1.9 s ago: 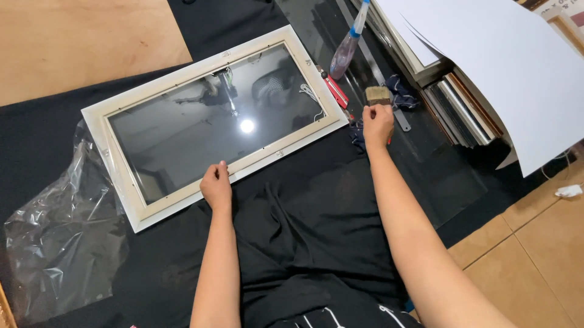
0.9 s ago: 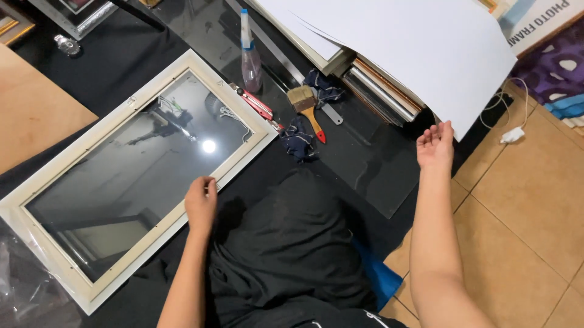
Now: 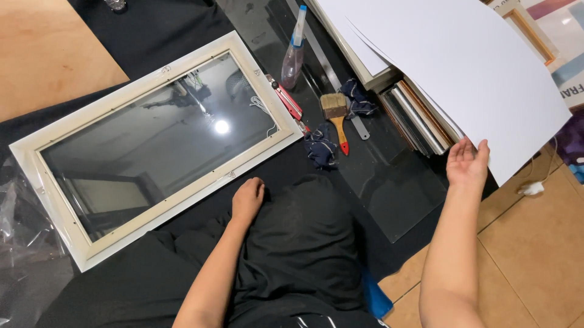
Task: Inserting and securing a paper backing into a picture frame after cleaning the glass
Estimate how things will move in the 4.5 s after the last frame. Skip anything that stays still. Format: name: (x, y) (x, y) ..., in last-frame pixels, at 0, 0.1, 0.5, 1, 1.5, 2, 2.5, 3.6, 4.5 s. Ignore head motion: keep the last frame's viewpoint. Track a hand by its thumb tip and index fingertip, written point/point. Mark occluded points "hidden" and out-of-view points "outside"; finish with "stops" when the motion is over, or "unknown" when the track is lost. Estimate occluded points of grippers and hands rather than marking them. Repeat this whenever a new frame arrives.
long white paper backing sheet: (470, 77) (469, 77) (477, 69) (445, 105) (437, 107) (444, 120) (435, 122) (489, 125) (370, 138)
left hand: (261, 187)/(260, 185) (262, 187)/(260, 185) (321, 155)/(321, 151) (388, 157)/(381, 151) (382, 149)/(365, 134) (349, 97)/(360, 65) (345, 94)/(357, 71) (407, 186)/(407, 153) (311, 133)/(302, 117)
right hand: (487, 141)/(479, 141) (483, 139)/(474, 138) (520, 139)/(510, 132) (443, 180)/(434, 181) (469, 204)/(461, 210) (494, 223)/(485, 213) (493, 225)/(485, 219) (443, 173)/(432, 172) (402, 170)/(403, 173)

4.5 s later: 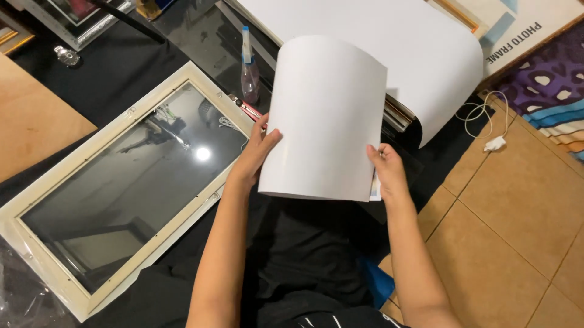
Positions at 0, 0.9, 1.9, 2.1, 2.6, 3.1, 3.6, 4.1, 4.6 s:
white picture frame with glass: (135, 188) (135, 188) (135, 188) (135, 188) (152, 172) (153, 166) (139, 154) (115, 133) (131, 151)
long white paper backing sheet: (326, 120) (277, 159) (284, 166) (291, 167) (320, 133) (330, 138) (347, 134) (351, 135) (350, 141)
left hand: (274, 128)/(266, 115) (234, 171)/(227, 154) (241, 178)/(231, 164) (224, 177)/(226, 169) (194, 218)/(199, 219) (180, 218)/(188, 215) (137, 200)/(146, 194) (89, 163)/(94, 156) (120, 193)/(128, 190)
right hand: (369, 147)/(371, 150) (317, 180)/(333, 180) (326, 185)/(338, 182) (338, 179)/(342, 173) (354, 153)/(356, 149) (371, 154)/(372, 151) (391, 155)/(392, 151) (392, 156)/(392, 150) (389, 160)/(390, 150)

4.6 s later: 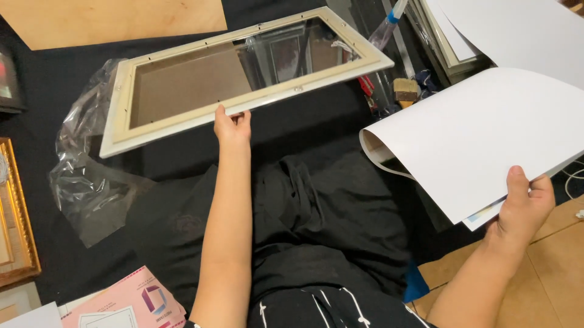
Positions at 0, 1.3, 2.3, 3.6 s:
white picture frame with glass: (242, 75) (241, 100) (237, 104) (237, 104)
long white paper backing sheet: (479, 142) (455, 127) (415, 134) (254, 116)
left hand: (220, 107)/(227, 107) (266, 149)/(261, 156) (317, 166)/(315, 153) (213, 160)/(207, 138)
right hand: (518, 173)/(521, 165) (488, 157)/(489, 149) (476, 192)/(484, 167) (356, 87)/(360, 83)

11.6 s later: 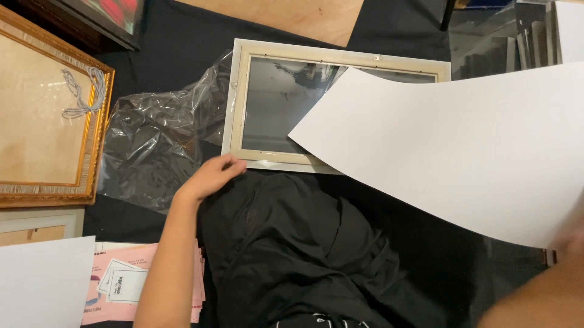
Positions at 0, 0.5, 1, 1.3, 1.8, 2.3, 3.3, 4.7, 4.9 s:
long white paper backing sheet: hidden (482, 140) (409, 106) (391, 149) (394, 152) (386, 153) stops
left hand: (243, 165)/(240, 170) (345, 152)/(348, 159) (296, 149)/(290, 138) (299, 171)/(294, 165) (322, 131)/(307, 109) (346, 91)/(339, 74) (265, 86)/(266, 86) (269, 148)/(255, 137) (266, 146)/(259, 139)

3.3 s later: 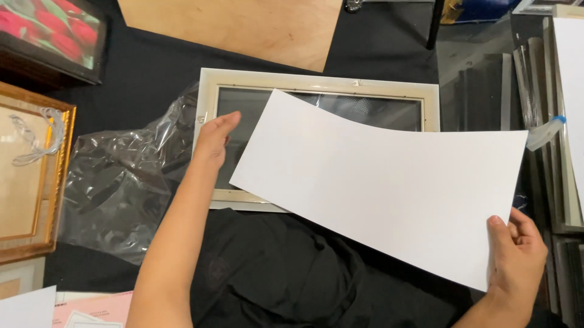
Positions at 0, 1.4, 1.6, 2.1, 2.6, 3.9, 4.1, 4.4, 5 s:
long white paper backing sheet: (379, 187) (368, 191) (373, 190) (381, 193) hidden (441, 166) (420, 186) (394, 216) (324, 168)
left hand: (236, 119)/(239, 117) (252, 175)/(237, 164) (249, 173)/(242, 165) (234, 182)/(239, 196) (237, 163)/(242, 173) (259, 164)/(254, 169) (266, 167)/(247, 159) (254, 173)/(251, 146) (211, 193)/(205, 173)
right hand: (495, 221)/(507, 211) (479, 229)/(492, 212) (481, 228)/(495, 210) (498, 205)/(517, 180) unknown

